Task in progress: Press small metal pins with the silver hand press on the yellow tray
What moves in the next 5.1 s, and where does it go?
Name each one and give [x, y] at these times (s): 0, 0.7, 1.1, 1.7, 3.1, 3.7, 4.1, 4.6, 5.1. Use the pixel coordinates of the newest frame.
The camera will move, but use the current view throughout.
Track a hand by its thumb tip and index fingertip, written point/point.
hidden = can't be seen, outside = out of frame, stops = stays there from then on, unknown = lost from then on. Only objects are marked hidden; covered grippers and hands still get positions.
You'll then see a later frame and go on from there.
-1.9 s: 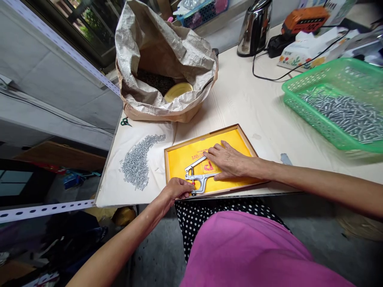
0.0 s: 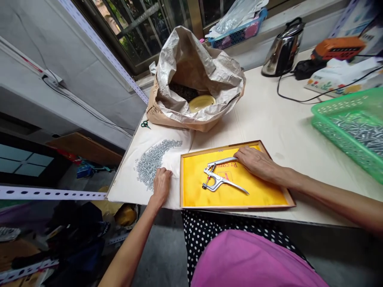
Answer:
silver hand press: [215, 177] [224, 176] [228, 176] [228, 176] [229, 183] [230, 177] [225, 180] [232, 162] [219, 183]
small metal pin: hidden [210, 181] [215, 183] [218, 185] hidden hidden hidden [228, 203] [228, 203]
left hand: [171, 173]/[172, 176] [209, 178]/[206, 180] [216, 180]/[214, 182] [220, 182]/[217, 185] [220, 186]/[217, 187] [230, 182]/[231, 174] [219, 171]/[218, 162] [216, 179]/[217, 181] [174, 149]/[177, 148]
right hand: [239, 159]/[237, 162] [244, 157]/[246, 161] [247, 156]/[247, 158] [246, 155]/[246, 158] [244, 190]/[242, 170] [241, 176]/[240, 179] [241, 177]/[237, 176] [252, 170]/[253, 172] [236, 184]/[241, 190]

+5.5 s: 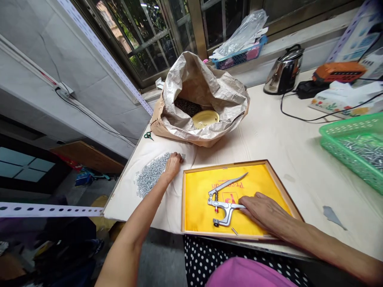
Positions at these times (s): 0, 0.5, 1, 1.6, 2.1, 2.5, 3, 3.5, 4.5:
silver hand press: [224, 205] [224, 204] [225, 205] [225, 204] [226, 206] [225, 207] [227, 207] [229, 207] [234, 206]
left hand: [180, 160]/[182, 162] [188, 165]/[190, 164] [223, 215]/[217, 217] [222, 214]/[215, 219] [228, 219]/[217, 226] [230, 222]/[215, 228] [234, 223]/[219, 231] [234, 222]/[217, 231] [238, 209]/[236, 189]
right hand: [240, 207]/[246, 213] [243, 207]/[242, 212] [248, 210]/[243, 214] [247, 210]/[241, 213] [246, 209]/[242, 212] [244, 207]/[240, 209] [235, 179]/[233, 182] [235, 184]/[234, 181] [239, 207]/[231, 186]

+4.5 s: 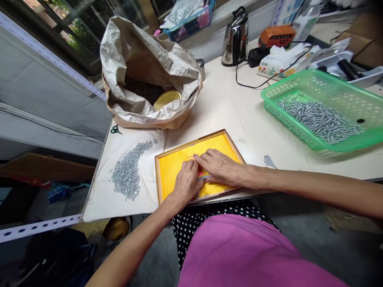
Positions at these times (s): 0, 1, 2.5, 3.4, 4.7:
silver hand press: [200, 176] [186, 170] [192, 179] stops
left hand: [203, 178]/[201, 162] [208, 180]/[207, 183] [151, 150]/[155, 149] [187, 187]/[184, 191] [191, 194]/[186, 196]
right hand: [203, 176]/[195, 160] [207, 150]/[209, 152] [208, 153]/[207, 155] [207, 152]/[208, 153] [207, 184]/[196, 160]

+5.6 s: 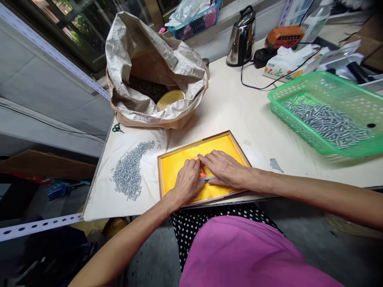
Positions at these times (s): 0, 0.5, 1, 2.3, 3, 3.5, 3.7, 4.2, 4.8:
silver hand press: [202, 178] [204, 170] [196, 173] [204, 172] [203, 171] [189, 172] [187, 172] [194, 180] [190, 174]
left hand: [203, 178]/[202, 164] [205, 173]/[201, 161] [202, 161]/[199, 162] [206, 178]/[205, 157] [207, 173]/[205, 171] [208, 181]/[208, 181] [205, 185]/[204, 184] [154, 149]/[158, 149] [156, 152]/[159, 152]
right hand: [208, 177]/[199, 159] [211, 163]/[206, 158] [212, 166]/[207, 159] [214, 171]/[210, 161] [209, 170]/[208, 170] [207, 156]/[208, 158] [208, 156]/[210, 159] [212, 158]/[214, 160] [207, 152]/[208, 153]

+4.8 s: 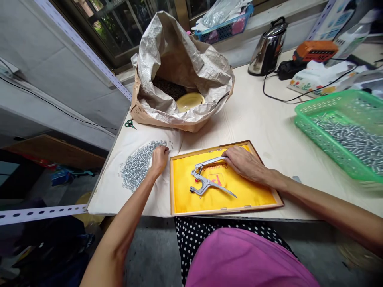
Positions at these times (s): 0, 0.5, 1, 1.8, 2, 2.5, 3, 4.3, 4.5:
silver hand press: [204, 179] [203, 177] [203, 178] [203, 179] [203, 180] [203, 178] [203, 183] [212, 184] [208, 181]
left hand: [169, 152]/[172, 152] [192, 182]/[193, 181] [194, 180]/[189, 184] [192, 179]/[190, 183] [195, 184]/[190, 186] [197, 185]/[191, 188] [198, 189]/[193, 191] [213, 187]/[214, 168] [215, 181]/[212, 166]
right hand: [224, 159]/[224, 160] [220, 155]/[221, 158] [219, 155]/[220, 157] [219, 156]/[219, 158] [220, 156]/[219, 158] [217, 154]/[218, 156] [218, 169]/[215, 162] [219, 183]/[211, 162] [217, 182]/[214, 165]

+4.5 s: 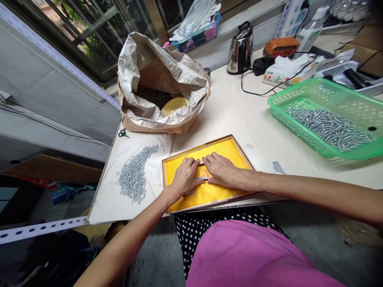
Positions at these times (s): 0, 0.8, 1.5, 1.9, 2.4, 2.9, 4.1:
silver hand press: [199, 178] [187, 169] [192, 176] stops
left hand: [205, 177]/[201, 163] [204, 178]/[206, 177] [161, 151]/[160, 154] [161, 151]/[162, 150] [183, 179]/[183, 180] [186, 182]/[185, 184] [191, 181]/[186, 187]
right hand: [207, 178]/[202, 162] [205, 159]/[206, 157] [211, 153]/[208, 155] [209, 153]/[206, 152] [207, 177]/[208, 178] [209, 177]/[207, 179] [203, 177]/[198, 158]

